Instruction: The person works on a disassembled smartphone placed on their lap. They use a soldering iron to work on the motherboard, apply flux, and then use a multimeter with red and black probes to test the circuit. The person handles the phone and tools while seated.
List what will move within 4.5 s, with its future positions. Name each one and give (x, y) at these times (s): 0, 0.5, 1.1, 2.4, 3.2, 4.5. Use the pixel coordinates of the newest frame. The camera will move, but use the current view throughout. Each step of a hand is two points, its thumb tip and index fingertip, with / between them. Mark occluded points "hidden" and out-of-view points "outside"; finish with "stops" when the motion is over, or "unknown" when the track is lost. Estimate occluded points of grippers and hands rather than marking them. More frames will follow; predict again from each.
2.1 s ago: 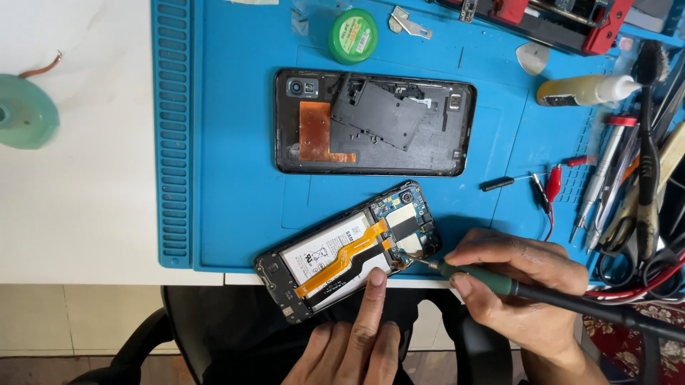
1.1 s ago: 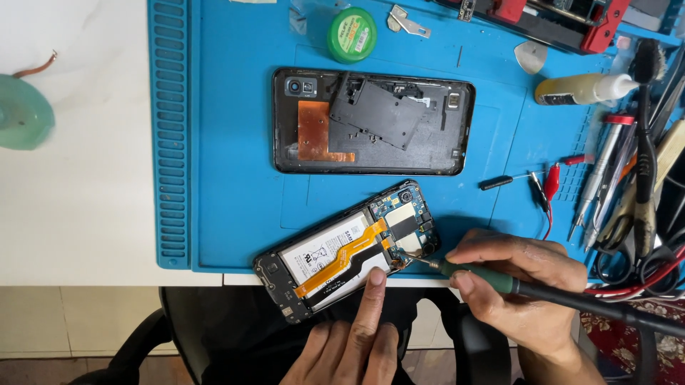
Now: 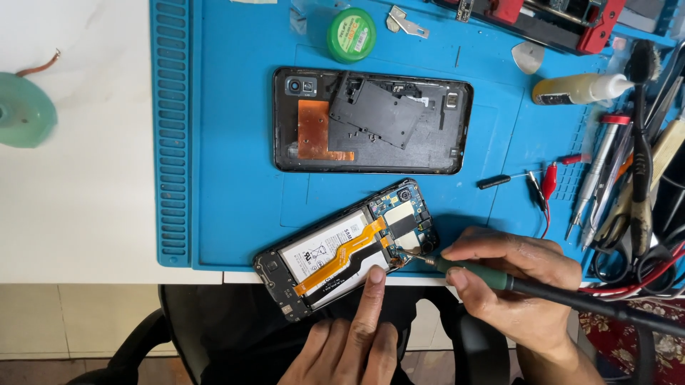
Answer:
green-handled soldering iron: (510, 282) (510, 291) (509, 292) (469, 336) (473, 338) (527, 338)
left hand: (378, 325)/(380, 339) (375, 328)/(379, 344) (374, 327)/(378, 345) (375, 331)/(379, 342) (376, 330)/(378, 345) (366, 344)/(376, 372)
right hand: (452, 271)/(454, 248) (448, 278)/(448, 259) (447, 277)/(447, 259) (423, 306)/(427, 291) (425, 307)/(429, 291) (483, 316)/(496, 298)

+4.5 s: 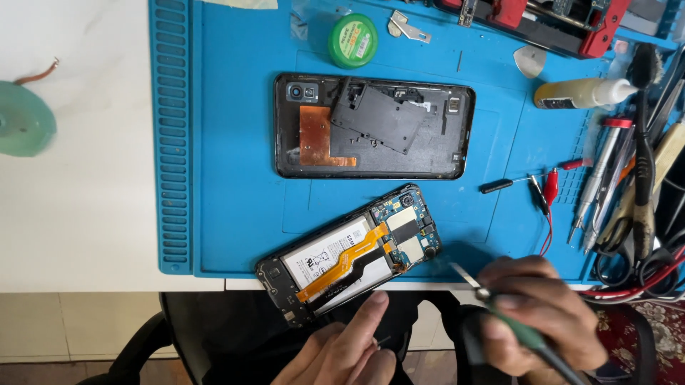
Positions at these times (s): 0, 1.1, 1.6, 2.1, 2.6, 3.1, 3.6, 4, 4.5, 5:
green-handled soldering iron: (530, 338) hidden hidden hidden outside (608, 265) (623, 265) (631, 319) outside outside
left hand: (368, 345)/(379, 373) (293, 337)/(302, 318) (301, 355)/(299, 337) outside/(276, 375) outside outside outside outside outside outside

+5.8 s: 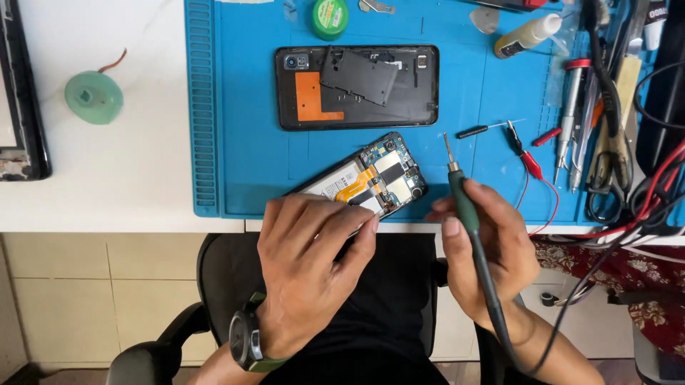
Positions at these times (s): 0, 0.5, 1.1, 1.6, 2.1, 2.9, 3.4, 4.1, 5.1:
green-handled soldering iron: (471, 227) (462, 257) (460, 260) (458, 260) (459, 259) (458, 259) (458, 258) (460, 259) (480, 256)
left hand: (371, 213)/(367, 220) (382, 196)/(374, 198) stops
right hand: (451, 224)/(472, 191) (427, 236)/(432, 220) (425, 237)/(425, 225) (423, 238)/(423, 223) (422, 237)/(424, 223) (422, 239)/(423, 223) (423, 238)/(423, 223) (424, 237)/(426, 223) (448, 241)/(452, 221)

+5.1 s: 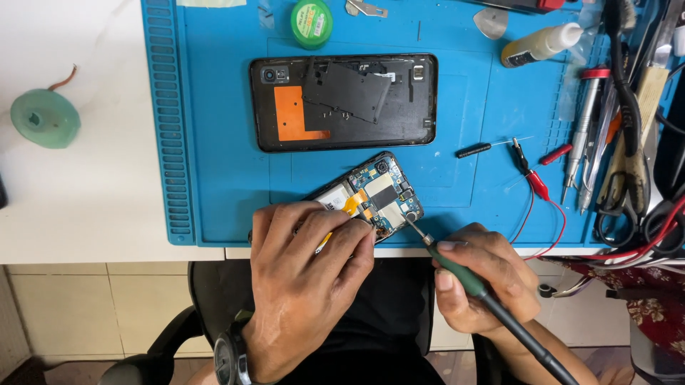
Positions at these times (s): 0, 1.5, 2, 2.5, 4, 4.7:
opened smartphone with orange flex cable: (341, 212) (344, 219) (332, 212) (343, 223) (334, 226) (334, 226)
green-handled soldering iron: (478, 291) outside hidden hidden hidden hidden
left hand: (371, 226)/(363, 227) (353, 246)/(341, 219) (355, 265)/(316, 200) (350, 271)/(339, 208) unknown
right hand: (445, 273)/(449, 248) (664, 242)/outside unknown

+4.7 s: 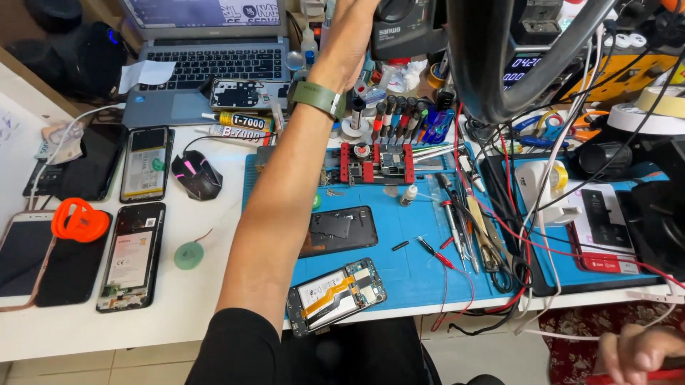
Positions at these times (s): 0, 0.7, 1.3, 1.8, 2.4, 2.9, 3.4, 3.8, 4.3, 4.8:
red multimeter probe: (658, 375) (557, 323) outside outside (378, 322) (284, 275) (330, 252) (332, 254) stops
black multimeter probe: hidden (583, 301) outside outside outside (528, 355) (484, 323) (404, 317) (399, 325) (391, 330)
left hand: outside (398, 33)/(398, 24) outside/(389, 380) outside (343, 319)/(374, 305) (303, 289)/(309, 288) (342, 263)/(343, 264) stops
right hand: (678, 365)/(640, 364) (613, 304)/(593, 269) outside/(405, 383) outside/(445, 381) (542, 371)/(518, 361) (684, 333)/(651, 315) (453, 311)/(444, 304) (376, 302)/(379, 292) (371, 304)/(376, 297) (365, 309)/(369, 299)

